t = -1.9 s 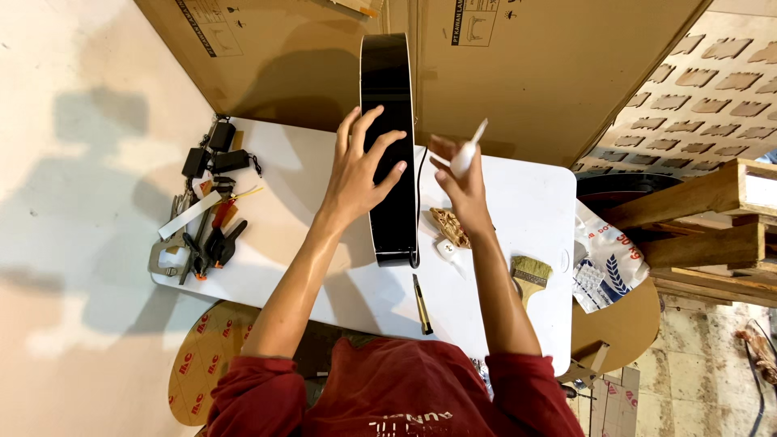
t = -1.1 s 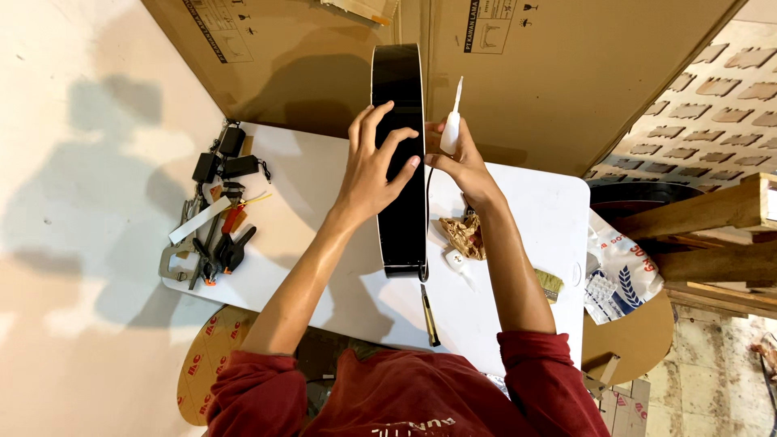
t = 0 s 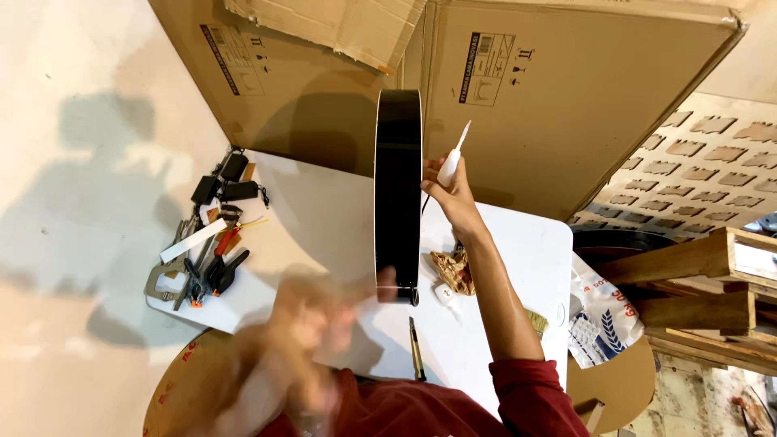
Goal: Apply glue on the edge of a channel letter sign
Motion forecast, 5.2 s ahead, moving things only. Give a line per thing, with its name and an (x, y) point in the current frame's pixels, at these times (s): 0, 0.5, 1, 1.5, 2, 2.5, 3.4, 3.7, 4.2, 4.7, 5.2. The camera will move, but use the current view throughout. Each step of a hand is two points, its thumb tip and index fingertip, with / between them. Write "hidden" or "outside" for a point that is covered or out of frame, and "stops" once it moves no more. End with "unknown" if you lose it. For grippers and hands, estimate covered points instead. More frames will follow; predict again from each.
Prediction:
small white glue bottle with long nozzle: (450, 165) (450, 170) (449, 173) (443, 193) (440, 192) (438, 189) (444, 167) (448, 160) (460, 160) (438, 176) (434, 183)
left hand: (326, 383)/(347, 326) (414, 188)/(415, 160) (416, 206)/(421, 178) (413, 196)/(419, 161) (403, 186)/(371, 146) (383, 153)/(370, 125) (410, 165)/(409, 128) (417, 172)/(417, 133) (430, 170)/(425, 128) (417, 168)/(410, 127) (415, 163)/(410, 124)
right hand: (420, 185)/(438, 164) (425, 188)/(439, 169) (423, 192)/(438, 170) (417, 202)/(437, 180) (417, 200)/(434, 182) (407, 201)/(427, 182) (404, 183)/(432, 161) (414, 185)/(437, 155) (427, 185)/(451, 150) (401, 184)/(430, 169) (391, 200)/(425, 178)

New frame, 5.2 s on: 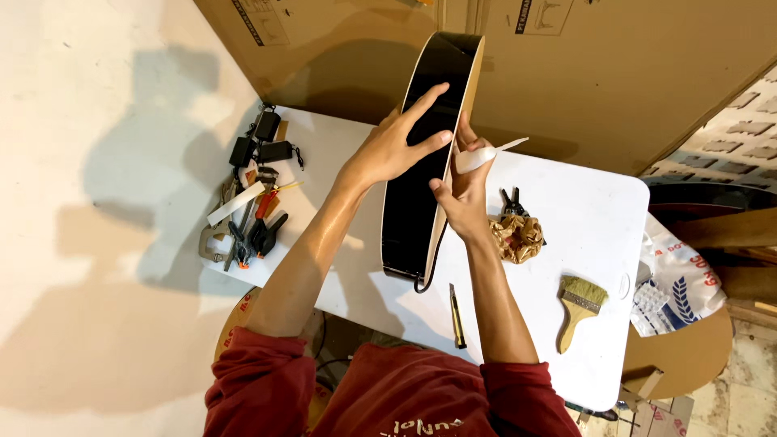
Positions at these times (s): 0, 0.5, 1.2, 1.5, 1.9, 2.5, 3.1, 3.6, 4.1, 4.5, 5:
round black-sided sign with tan back and cord: (427, 159) (427, 159) (435, 153) (440, 148) (439, 147) (443, 146) (445, 141) (434, 146) (399, 167) (389, 157) (396, 159)
small white glue bottle with long nozzle: (476, 159) (471, 164) (487, 143) (498, 120) (498, 114) (503, 100) (499, 117) (489, 143) (434, 157) (453, 145) (444, 266)
left hand: (452, 137)/(447, 84) (453, 138)/(447, 86) (457, 129)/(460, 74) (463, 119)/(452, 66) (459, 113)/(450, 54) (469, 143)/(458, 63) (468, 133)/(455, 62) (439, 121)/(422, 59) (383, 120)/(380, 87) (374, 107)/(383, 75) (388, 109)/(397, 77)
right hand: (424, 181)/(465, 152) (422, 195)/(460, 159) (455, 170)/(473, 132) (468, 150)/(481, 118) (469, 142)/(482, 111) (470, 141)/(488, 106) (464, 149)/(481, 115) (445, 164)/(475, 137) (413, 160)/(431, 149) (452, 154)/(444, 144) (443, 265)/(441, 259)

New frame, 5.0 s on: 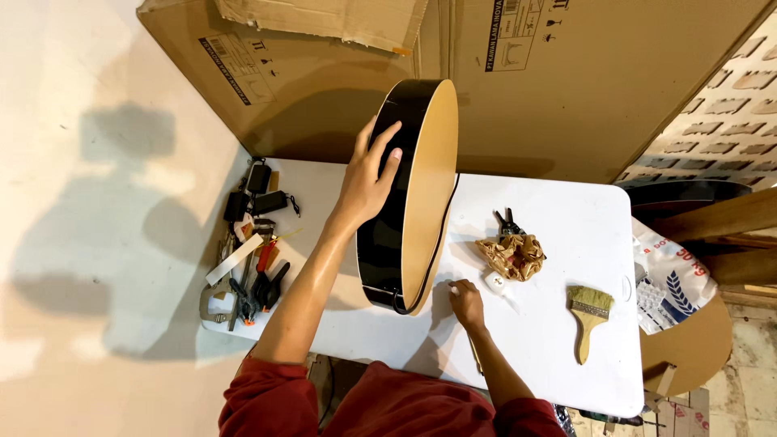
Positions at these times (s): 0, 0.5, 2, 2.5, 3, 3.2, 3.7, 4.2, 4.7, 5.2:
round black-sided sign with tan back and cord: (408, 195) (432, 201) (435, 192) (437, 189) (437, 188) (435, 187) (435, 191) (435, 195) stops
left hand: (395, 151)/(400, 121) (436, 157)/(448, 132) (439, 159)/(450, 152) (438, 154)/(451, 148) (441, 160)/(449, 151) (445, 170)/(445, 162) (456, 205)/(453, 165) (462, 206)/(457, 161) (447, 185)/(458, 162) (458, 183)/(457, 161)
right hand: (450, 289)/(448, 283) (500, 256)/(502, 238) (465, 181)/(450, 160) (462, 180)/(451, 160) (454, 188)/(452, 168) (450, 188)/(459, 171) (462, 181)/(465, 163) (487, 195)/(478, 180) (448, 199)/(460, 149) (453, 199)/(474, 177)

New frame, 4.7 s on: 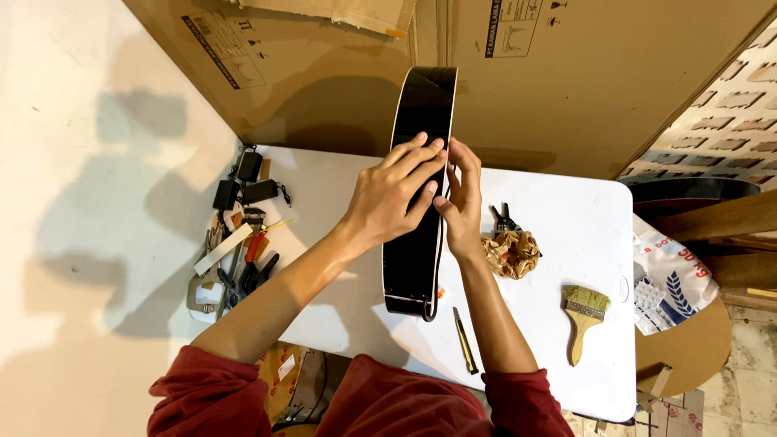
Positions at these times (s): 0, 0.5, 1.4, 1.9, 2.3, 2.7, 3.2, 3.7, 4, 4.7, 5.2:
round black-sided sign with tan back and cord: (419, 192) (417, 194) (418, 190) (420, 190) (419, 196) (419, 200) (425, 199) stops
small white glue bottle with long nozzle: (441, 294) hidden hidden hidden hidden hidden (494, 282) (484, 127) (479, 124) (477, 126) (472, 118)
left hand: (434, 183)/(447, 158) (447, 181)/(446, 157) (454, 179)/(447, 152) (451, 176)/(449, 149) (448, 180)/(448, 153) (451, 176)/(445, 145) (445, 167)/(443, 142) (444, 175)/(444, 147) (445, 178)/(447, 148) (445, 185)/(450, 151) (442, 194)/(447, 151)
right hand: (435, 198)/(451, 144) (443, 197)/(466, 174) (466, 199)/(468, 180) (441, 321)/(436, 324) (411, 313)/(408, 314) (428, 302)/(426, 310) (489, 285)/(490, 276) (452, 144)/(470, 131) (446, 141)/(464, 125) (447, 146)/(459, 126) (450, 145)/(457, 121)

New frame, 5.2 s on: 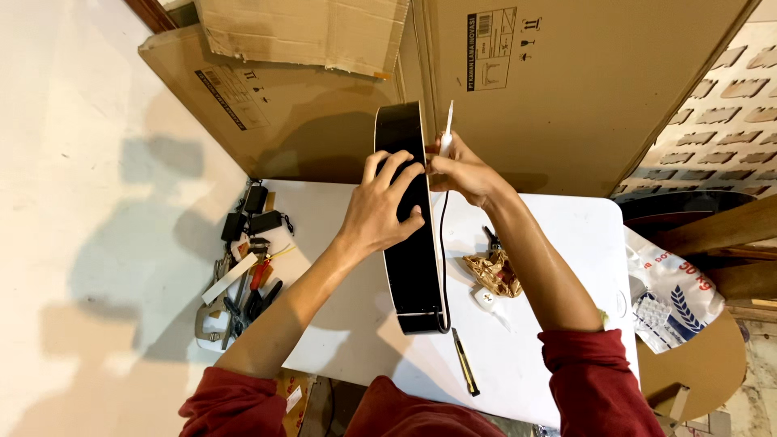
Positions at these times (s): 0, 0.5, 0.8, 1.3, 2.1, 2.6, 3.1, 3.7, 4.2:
small white glue bottle with long nozzle: (446, 143) (452, 151) (451, 171) (446, 181) (444, 178) (450, 152) (445, 140) (447, 145) (457, 164)
right hand: (428, 168)/(434, 147) (429, 176)/(438, 152) (426, 192)/(443, 170) (422, 199)/(439, 178) (420, 194)/(438, 174) (429, 169)/(440, 153) (425, 164)/(439, 145) (428, 159)/(441, 146) (434, 172)/(447, 165)

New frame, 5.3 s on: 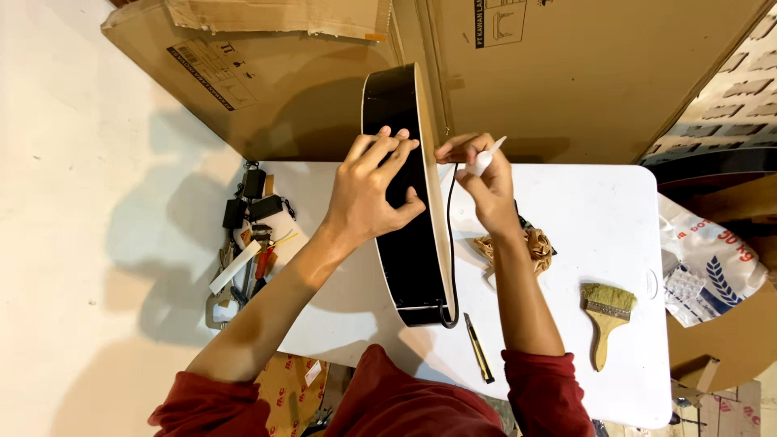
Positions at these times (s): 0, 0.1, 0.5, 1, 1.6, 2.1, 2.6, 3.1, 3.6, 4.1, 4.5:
round black-sided sign with tan back and cord: (409, 195) (412, 196) (418, 193) (415, 190) (411, 189) (413, 192) (416, 205) (413, 220) (410, 215) (410, 206) (413, 208)
small white glue bottle with long nozzle: (481, 161) (477, 168) (445, 164) (440, 169) (444, 164) (446, 166) (465, 203) (466, 192) (460, 158) (462, 138) (465, 155)
left hand: (410, 192)/(414, 144) (409, 192)/(415, 143) (404, 192)/(413, 143) (408, 193)/(417, 144) (410, 192)/(419, 143) (404, 174)/(416, 134) (420, 179)/(412, 117) (418, 180)/(418, 123) (418, 184)/(417, 126) (422, 189)/(419, 126) (426, 192)/(419, 132)
right hand: (456, 172)/(470, 166) (451, 177)/(467, 170) (414, 181)/(438, 162) (412, 184)/(435, 166) (413, 180)/(438, 166) (419, 177)/(440, 164) (431, 215)/(448, 201) (442, 194)/(451, 191) (424, 170)/(447, 161) (426, 163)/(442, 140) (431, 167)/(451, 157)

